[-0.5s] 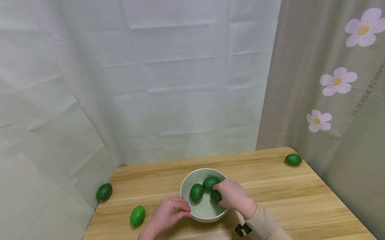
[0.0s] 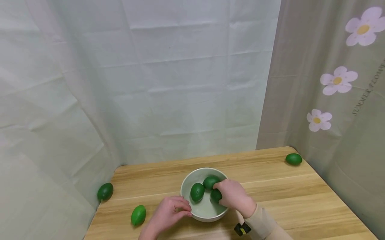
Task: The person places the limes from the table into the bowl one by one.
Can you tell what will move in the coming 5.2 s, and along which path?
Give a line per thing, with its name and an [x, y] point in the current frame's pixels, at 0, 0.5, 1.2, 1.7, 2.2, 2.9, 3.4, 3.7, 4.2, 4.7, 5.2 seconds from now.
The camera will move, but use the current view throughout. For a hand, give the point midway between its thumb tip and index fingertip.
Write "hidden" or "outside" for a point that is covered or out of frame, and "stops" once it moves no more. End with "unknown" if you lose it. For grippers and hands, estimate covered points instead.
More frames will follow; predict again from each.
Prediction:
right hand: [211, 197] [210, 197] [210, 197] [209, 197] [207, 190] [223, 179] [234, 179] [241, 179] [252, 177] [270, 174] [284, 162]

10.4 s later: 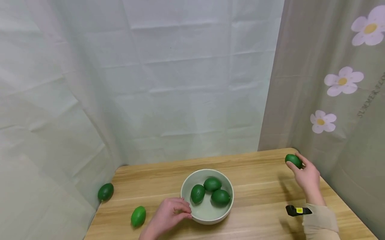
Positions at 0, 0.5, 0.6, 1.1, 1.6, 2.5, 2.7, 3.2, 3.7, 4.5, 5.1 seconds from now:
dark green lime: [294, 161] [293, 166] [292, 168] [284, 166] [280, 165] [275, 166] [271, 168] [249, 175] [237, 179] [214, 196] [210, 202]
right hand: [287, 157] [287, 161] [286, 163] [277, 163] [273, 161] [267, 163] [263, 164] [239, 173] [226, 177] [204, 197] [200, 204]

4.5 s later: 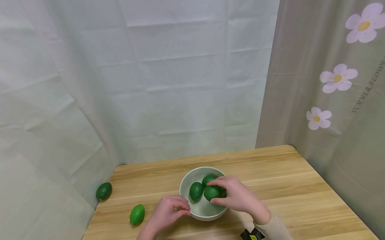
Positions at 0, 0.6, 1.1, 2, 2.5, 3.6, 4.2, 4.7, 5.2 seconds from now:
dark green lime: [213, 193] [209, 199] [207, 206] stops
left hand: [185, 214] [185, 213] [185, 213] [185, 214] [185, 214] [184, 213] [184, 213] [186, 210] [168, 200]
right hand: [203, 194] [199, 201] [197, 208] [198, 210] [208, 197] [220, 205] stops

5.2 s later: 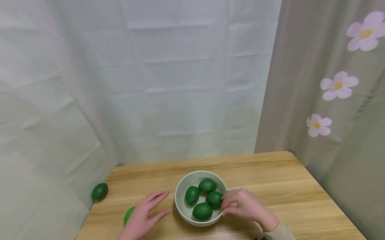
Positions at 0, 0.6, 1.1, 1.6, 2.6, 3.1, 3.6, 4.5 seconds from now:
bright green lime: [131, 216] [131, 216] [131, 216] [132, 216] [132, 216] [132, 216] [133, 216] [137, 210]
left hand: [162, 203] [131, 209] [131, 210] [132, 216] [131, 216] [130, 216] [132, 216] [135, 209]

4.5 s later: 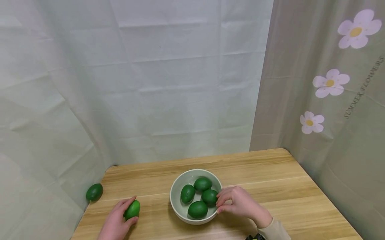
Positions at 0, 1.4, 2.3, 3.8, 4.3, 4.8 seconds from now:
bright green lime: [132, 210] [160, 192] [174, 190] [192, 193] [196, 194] [193, 198]
left hand: [130, 208] [157, 192] [171, 190] [190, 192] stops

